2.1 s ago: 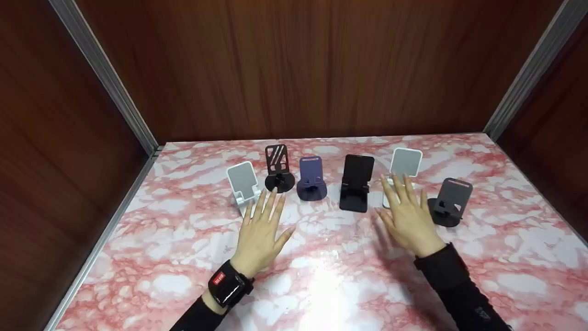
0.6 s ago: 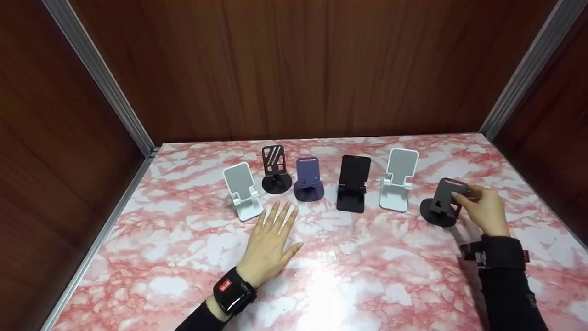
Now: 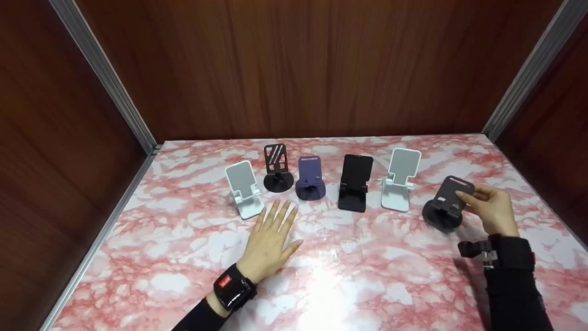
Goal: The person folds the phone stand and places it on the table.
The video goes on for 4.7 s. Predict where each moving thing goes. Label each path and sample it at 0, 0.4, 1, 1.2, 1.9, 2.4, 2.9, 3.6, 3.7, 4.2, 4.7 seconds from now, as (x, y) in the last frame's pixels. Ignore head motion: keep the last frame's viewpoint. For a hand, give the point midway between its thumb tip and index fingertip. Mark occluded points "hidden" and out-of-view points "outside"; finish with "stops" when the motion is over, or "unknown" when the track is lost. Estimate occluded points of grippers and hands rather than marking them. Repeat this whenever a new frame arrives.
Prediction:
dark grey phone stand with round base: (447, 203) (445, 195) (397, 192) (376, 193) (336, 205) (326, 203) (325, 202) (326, 202) (326, 202) (330, 205) (332, 207)
left hand: (303, 221) (303, 220) (316, 210) (321, 205) (326, 200) (317, 202) (313, 200) (314, 200) stops
right hand: (464, 187) (460, 180) (410, 177) (390, 179) (347, 192) (343, 197) (345, 201) (349, 203) stops

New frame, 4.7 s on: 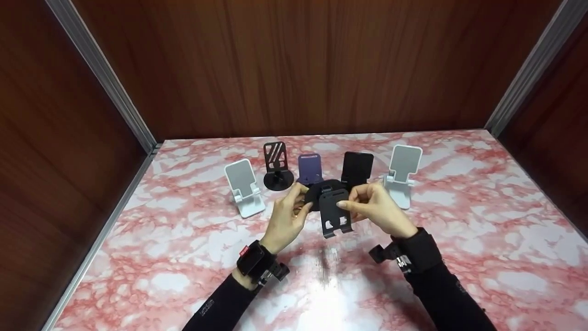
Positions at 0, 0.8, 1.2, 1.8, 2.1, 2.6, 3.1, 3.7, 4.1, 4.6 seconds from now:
left hand: (317, 197) (318, 199) (319, 198) (321, 196) (322, 195) (327, 196) (328, 199) stops
right hand: (349, 205) (348, 208) (349, 207) (348, 190) (345, 190) (345, 192) (343, 196) stops

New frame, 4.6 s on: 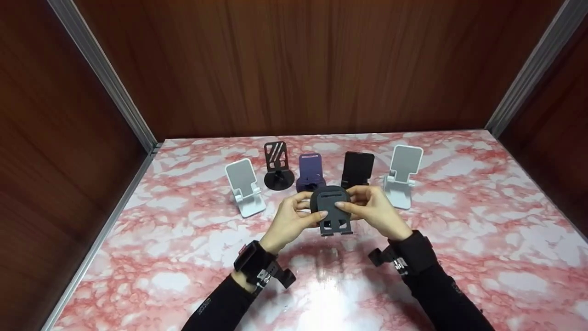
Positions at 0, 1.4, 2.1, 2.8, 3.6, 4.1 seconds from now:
dark grey phone stand with round base: (332, 209) (336, 206) (347, 200) (369, 192) (432, 180) (447, 192)
left hand: (329, 203) (328, 193) (316, 184) (308, 189) (307, 189) unknown
right hand: (343, 200) (348, 197) (358, 191) (381, 182) (445, 171) (457, 182)

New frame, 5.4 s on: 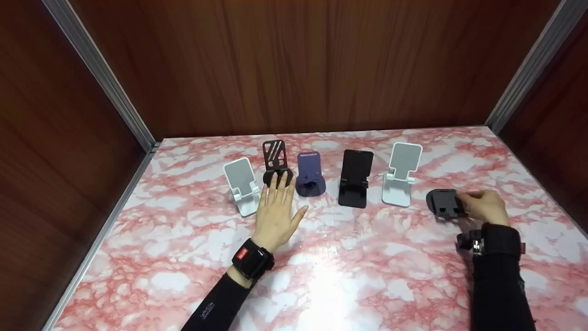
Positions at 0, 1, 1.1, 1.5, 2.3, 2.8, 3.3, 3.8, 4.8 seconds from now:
white folding phone stand with grey pad: (401, 174) (401, 174) (401, 174) (401, 174) (401, 174) (409, 172) (408, 166) (375, 171) (356, 178)
right hand: (465, 190) (453, 174) (446, 173) (426, 164) (413, 162) (425, 160) (426, 153) (392, 156) (363, 162)

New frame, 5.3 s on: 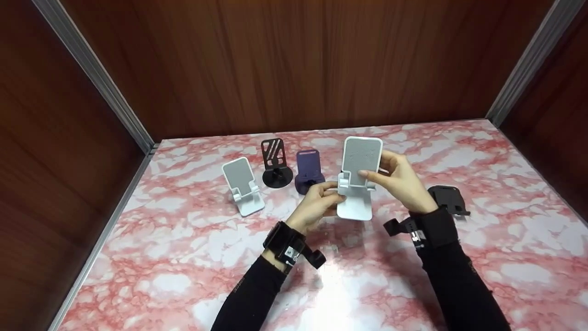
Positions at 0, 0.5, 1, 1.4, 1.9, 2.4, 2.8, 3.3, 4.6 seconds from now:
white folding phone stand with grey pad: (358, 178) (359, 180) (360, 184) (358, 186) (355, 188) (353, 188) (353, 187) (346, 180) (341, 173)
left hand: (351, 189) (352, 190) (353, 192) (353, 192) (350, 190) (346, 186) (347, 177) (342, 174) (336, 173)
right hand: (363, 163) (363, 163) (368, 162) (366, 163) (366, 171) (359, 176) (357, 176) (354, 172) (359, 174)

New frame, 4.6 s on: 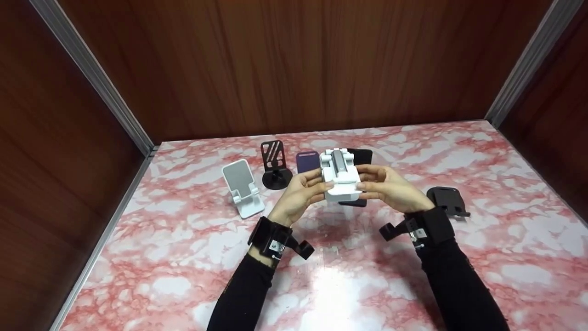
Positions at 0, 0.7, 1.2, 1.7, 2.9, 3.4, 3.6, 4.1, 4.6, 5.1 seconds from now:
white folding phone stand with grey pad: (341, 175) (342, 174) (342, 172) (343, 173) (354, 169) (378, 177) (391, 182) (405, 188) (406, 196) (407, 198)
left hand: (336, 174) (337, 175) (337, 174) (337, 174) (333, 173) (319, 183) (313, 189) (300, 193) (298, 197) (300, 200)
right hand: (358, 176) (357, 179) (357, 180) (357, 181) (370, 178) (394, 184) (404, 189) (419, 194) (420, 199) (422, 199)

